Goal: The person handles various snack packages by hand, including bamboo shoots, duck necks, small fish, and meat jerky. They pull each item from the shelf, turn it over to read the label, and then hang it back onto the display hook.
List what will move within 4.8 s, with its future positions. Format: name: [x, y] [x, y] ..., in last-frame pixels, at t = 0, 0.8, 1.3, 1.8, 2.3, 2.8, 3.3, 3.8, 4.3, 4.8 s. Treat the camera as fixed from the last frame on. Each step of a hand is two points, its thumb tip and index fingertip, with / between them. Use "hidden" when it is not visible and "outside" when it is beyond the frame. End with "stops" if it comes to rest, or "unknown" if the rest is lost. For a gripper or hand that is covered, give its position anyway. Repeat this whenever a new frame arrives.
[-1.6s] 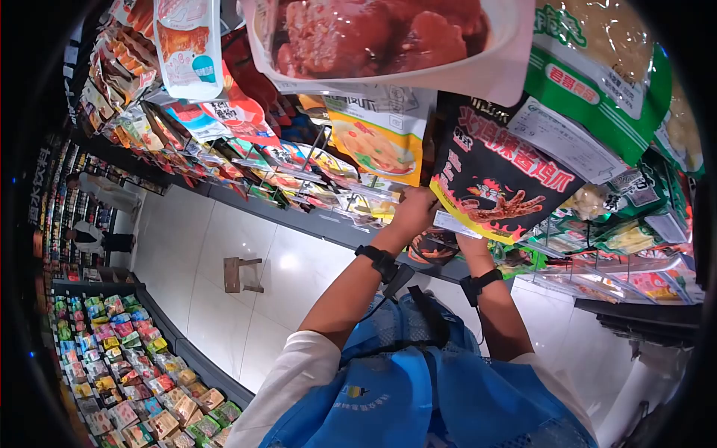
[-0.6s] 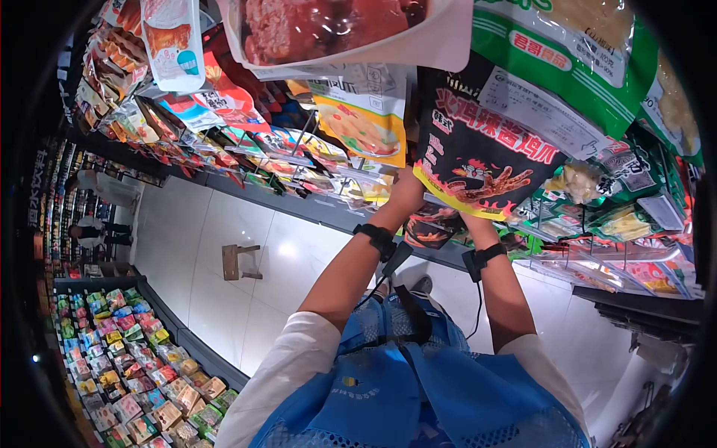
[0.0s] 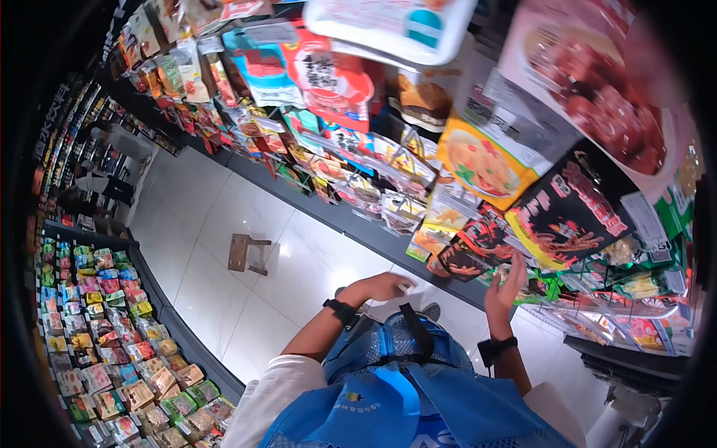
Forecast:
teal pork jerky pouch: [264, 69] [264, 69] [264, 71] [232, 88] [208, 109] [205, 147] [196, 147] [207, 152] [188, 133] [219, 133]
left hand: [403, 295]/[414, 286] [234, 163]/[225, 141] [243, 94]/[246, 92] [208, 104]/[215, 102] [182, 99]/[207, 97] [196, 140]/[219, 140] [186, 162]/[195, 128] [188, 193]/[195, 145] [171, 143]/[218, 128] [208, 131]/[213, 126]
right hand: [505, 274]/[513, 258] [262, 118]/[266, 89] [266, 94]/[288, 75] [232, 105]/[243, 101] [199, 123]/[214, 116] [188, 161]/[202, 132] [187, 151]/[205, 144] [203, 164]/[216, 146] [153, 158]/[179, 124] [211, 114]/[237, 98]

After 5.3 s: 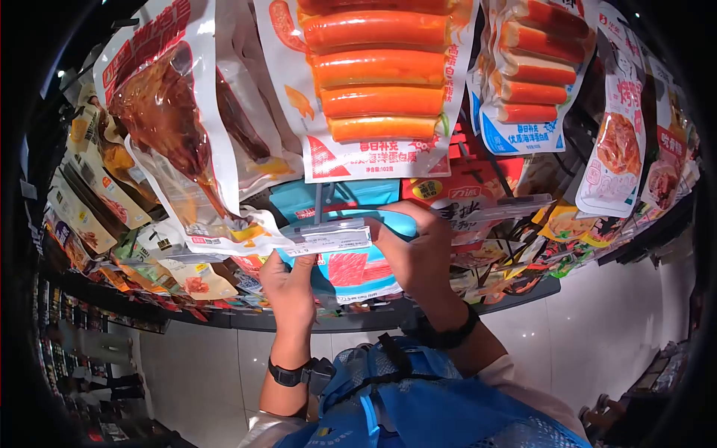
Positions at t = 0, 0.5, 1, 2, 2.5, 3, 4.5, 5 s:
teal pork jerky pouch: [353, 258] [341, 228] [340, 227] [339, 234] stops
red and white Sichuan beef pouch with yellow cat: [249, 267] [249, 267] [249, 267] [249, 267] [249, 267] [238, 275] [226, 372] [219, 384]
left hand: [312, 244]/[313, 238] [302, 235]/[290, 223] [317, 244]/[297, 228] [273, 333]/[271, 317] [256, 280]/[233, 260] [243, 301]/[237, 285] [233, 353]/[262, 334] [217, 360]/[249, 359]
right hand: [370, 223]/[379, 219] [358, 196]/[364, 187] [361, 203]/[374, 186] [391, 340]/[393, 324] [283, 297]/[293, 266] [255, 300]/[271, 290] [228, 367]/[226, 334] [222, 362]/[220, 335]

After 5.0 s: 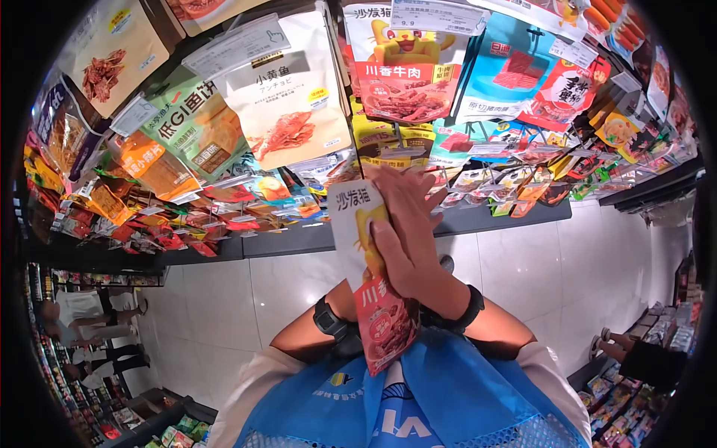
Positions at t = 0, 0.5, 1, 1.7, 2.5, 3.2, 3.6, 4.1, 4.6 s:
red and white Sichuan beef pouch with yellow cat: [373, 267] [399, 220] [376, 223] [402, 120] [408, 57] [396, 67] stops
cream small yellow fish pouch: [286, 99] [286, 99] [286, 99] [286, 99] [286, 99] [278, 97] [241, 161] [229, 203] [223, 179]
left hand: [362, 224]/[411, 215] [383, 219]/[406, 210] [359, 207]/[371, 203] [359, 113]/[345, 95] [427, 74]/[402, 12] [269, 131]/[236, 123] [185, 182]/[237, 148] [207, 212]/[242, 183] [233, 246]/[213, 170]
right hand: [383, 221]/[380, 173] [412, 180]/[418, 161] [375, 187]/[385, 133] [420, 79]/[420, 78] [435, 35]/[443, 30] [311, 121]/[327, 84] [273, 160]/[289, 116] [220, 246]/[224, 193] [215, 222]/[245, 162]

